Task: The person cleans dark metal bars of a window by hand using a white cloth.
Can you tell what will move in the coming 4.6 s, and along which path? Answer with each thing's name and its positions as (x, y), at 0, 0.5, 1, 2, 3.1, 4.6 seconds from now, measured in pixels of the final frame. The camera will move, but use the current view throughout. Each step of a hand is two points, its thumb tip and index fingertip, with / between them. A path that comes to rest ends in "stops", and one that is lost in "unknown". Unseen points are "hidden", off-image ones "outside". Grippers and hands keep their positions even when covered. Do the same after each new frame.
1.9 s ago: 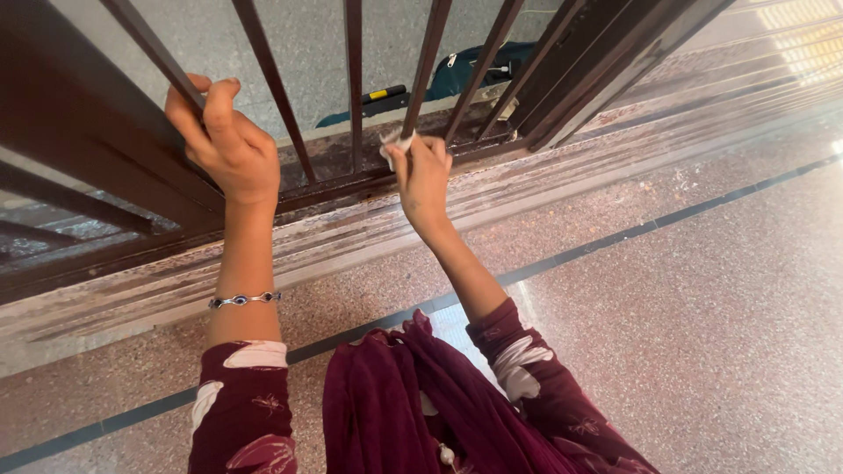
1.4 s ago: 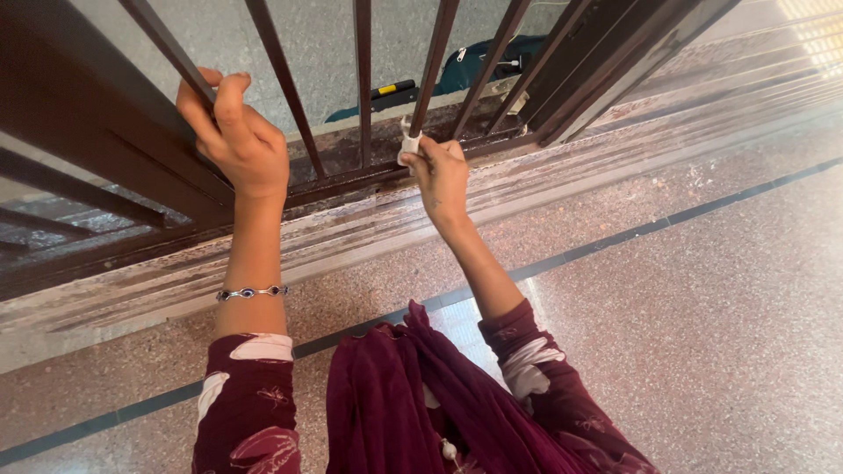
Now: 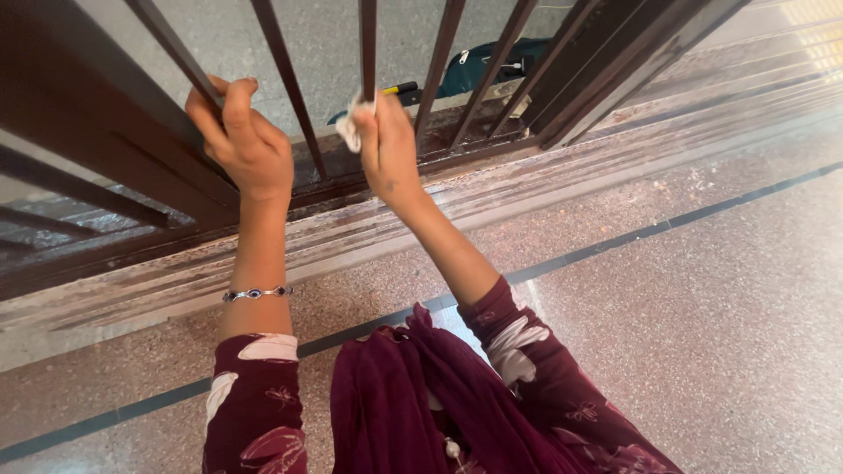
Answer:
white cloth: (353, 124) (344, 57) (359, 155) (288, 129) (434, 163) (482, 120)
left hand: (236, 100)/(245, 78) (238, 99)/(249, 78) (244, 99)/(254, 78) (249, 87)/(232, 66) (230, 98)/(241, 69) (225, 104)/(236, 77)
right hand: (361, 108)/(359, 106) (366, 44)/(347, 47) (358, 148)/(357, 146) (290, 120)/(292, 89) (455, 166)/(438, 167) (479, 164)/(485, 114)

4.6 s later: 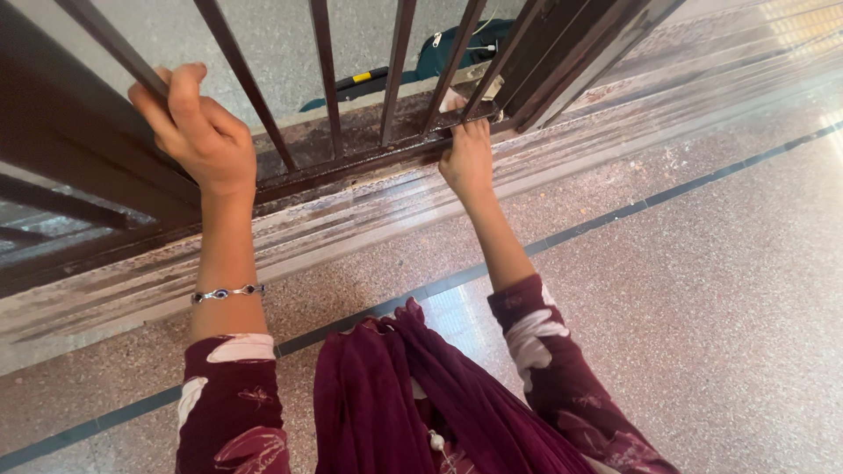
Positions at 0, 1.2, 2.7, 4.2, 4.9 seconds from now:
white cloth: (454, 105) (459, 100) (300, 173) (460, 125) (447, 127)
left hand: (185, 94)/(193, 64) (193, 93)/(205, 64) (200, 88)/(209, 71) (187, 90)/(193, 70) (186, 91)/(196, 72)
right hand: (455, 150)/(457, 99) (451, 144)/(459, 99) (278, 221)/(263, 185) (430, 154)/(432, 129) (434, 158)/(421, 132)

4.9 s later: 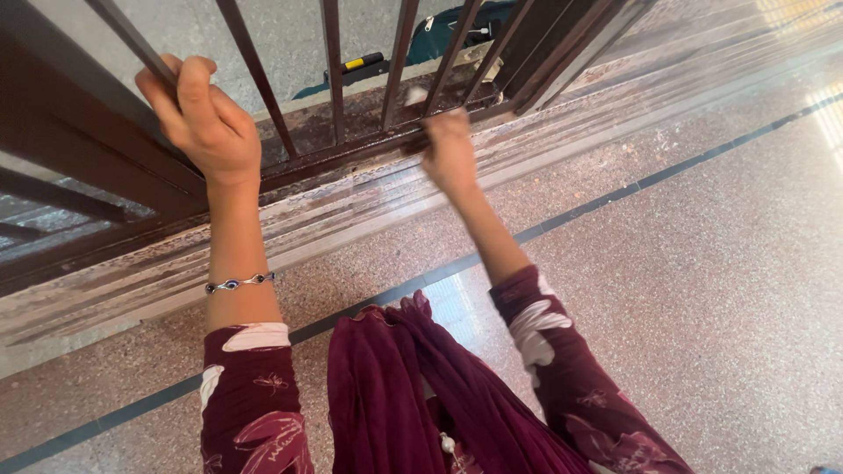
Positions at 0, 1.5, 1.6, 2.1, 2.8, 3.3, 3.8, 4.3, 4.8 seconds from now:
white cloth: (450, 115) (400, 135) (403, 131) (439, 128) (322, 177) (292, 201) (151, 75) (172, 72) (117, 4)
left hand: (195, 79)/(206, 59) (200, 85)/(205, 61) (200, 85)/(206, 59) (191, 82)/(199, 62) (288, 170)/(273, 146) (289, 204)/(278, 198) (159, 107)/(168, 80) (168, 103)/(178, 80) (145, 58)/(151, 33)
right hand: (438, 146)/(425, 120) (381, 171)/(367, 142) (389, 164)/(371, 138) (414, 162)/(409, 125) (335, 177)/(332, 163) (375, 137)/(368, 104) (353, 122)/(342, 101) (375, 138)/(370, 115) (374, 130)/(367, 106)

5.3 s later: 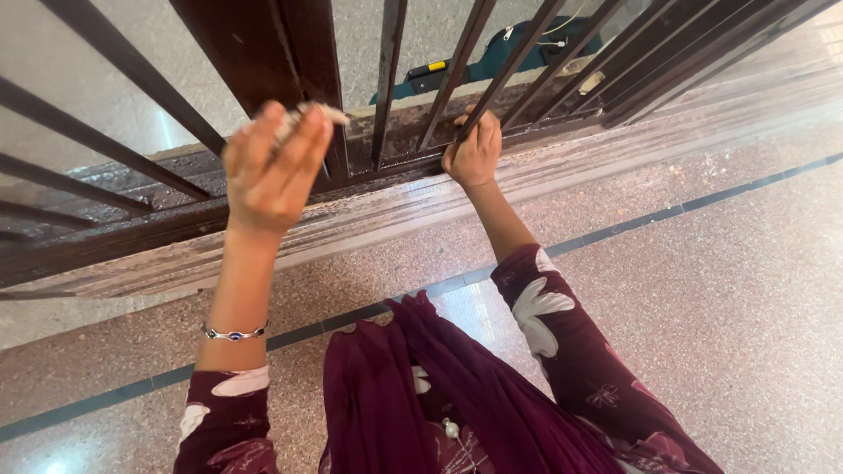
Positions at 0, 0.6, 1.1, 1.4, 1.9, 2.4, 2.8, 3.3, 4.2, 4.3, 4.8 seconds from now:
white cloth: (311, 117) (327, 128) (332, 166) (331, 147) (319, 114) (327, 169) (296, 85) (331, 146) (316, 133) (332, 165) (299, 78)
left hand: (321, 132)/(333, 122) (336, 154)/(335, 140) (338, 182)/(338, 170) (339, 167)/(338, 153) (330, 137)/(326, 127) (330, 185)/(333, 173) (314, 120)/(310, 105) (339, 160)/(336, 154) (323, 157)/(320, 143) (335, 176)/(333, 167) (313, 116)/(310, 98)

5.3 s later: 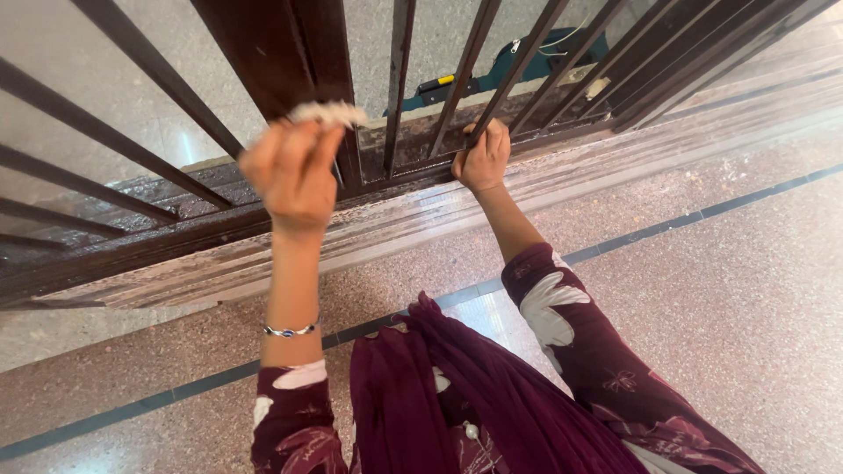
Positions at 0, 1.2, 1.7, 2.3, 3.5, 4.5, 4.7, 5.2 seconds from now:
white cloth: (327, 115) (328, 78) (268, 191) (216, 139) (130, 48) (220, 119) (266, 182) (404, 66)
left hand: (343, 138)/(337, 128) (337, 118)/(332, 103) (282, 212)/(279, 203) (233, 157)/(188, 137) (148, 17)/(125, 27) (224, 108)/(204, 96) (265, 178)/(246, 164) (409, 78)/(384, 51)

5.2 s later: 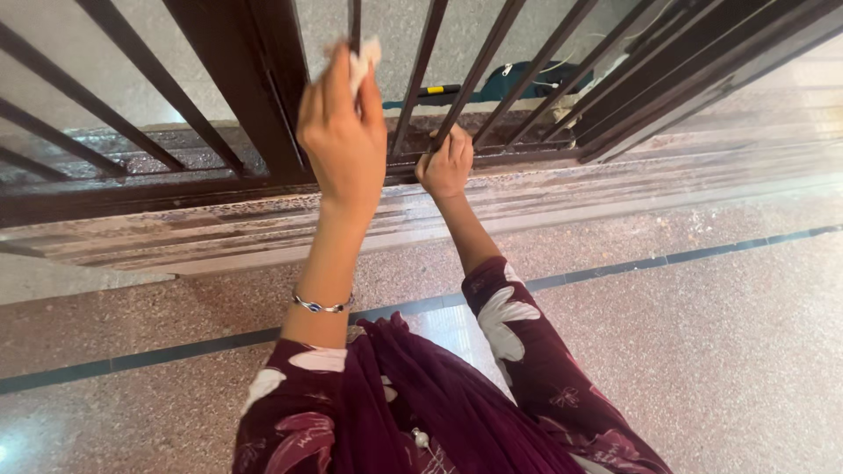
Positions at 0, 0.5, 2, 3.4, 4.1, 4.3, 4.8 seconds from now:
white cloth: (361, 61) (360, 30) (250, 46) (185, 92) (264, 169) (259, 166) (263, 162)
left hand: (365, 73)/(341, 41) (373, 18)/(351, 12) (253, 56)/(263, 36) (203, 94)/(170, 62) (261, 187)/(263, 169) (258, 185)/(253, 158) (270, 174)/(273, 168)

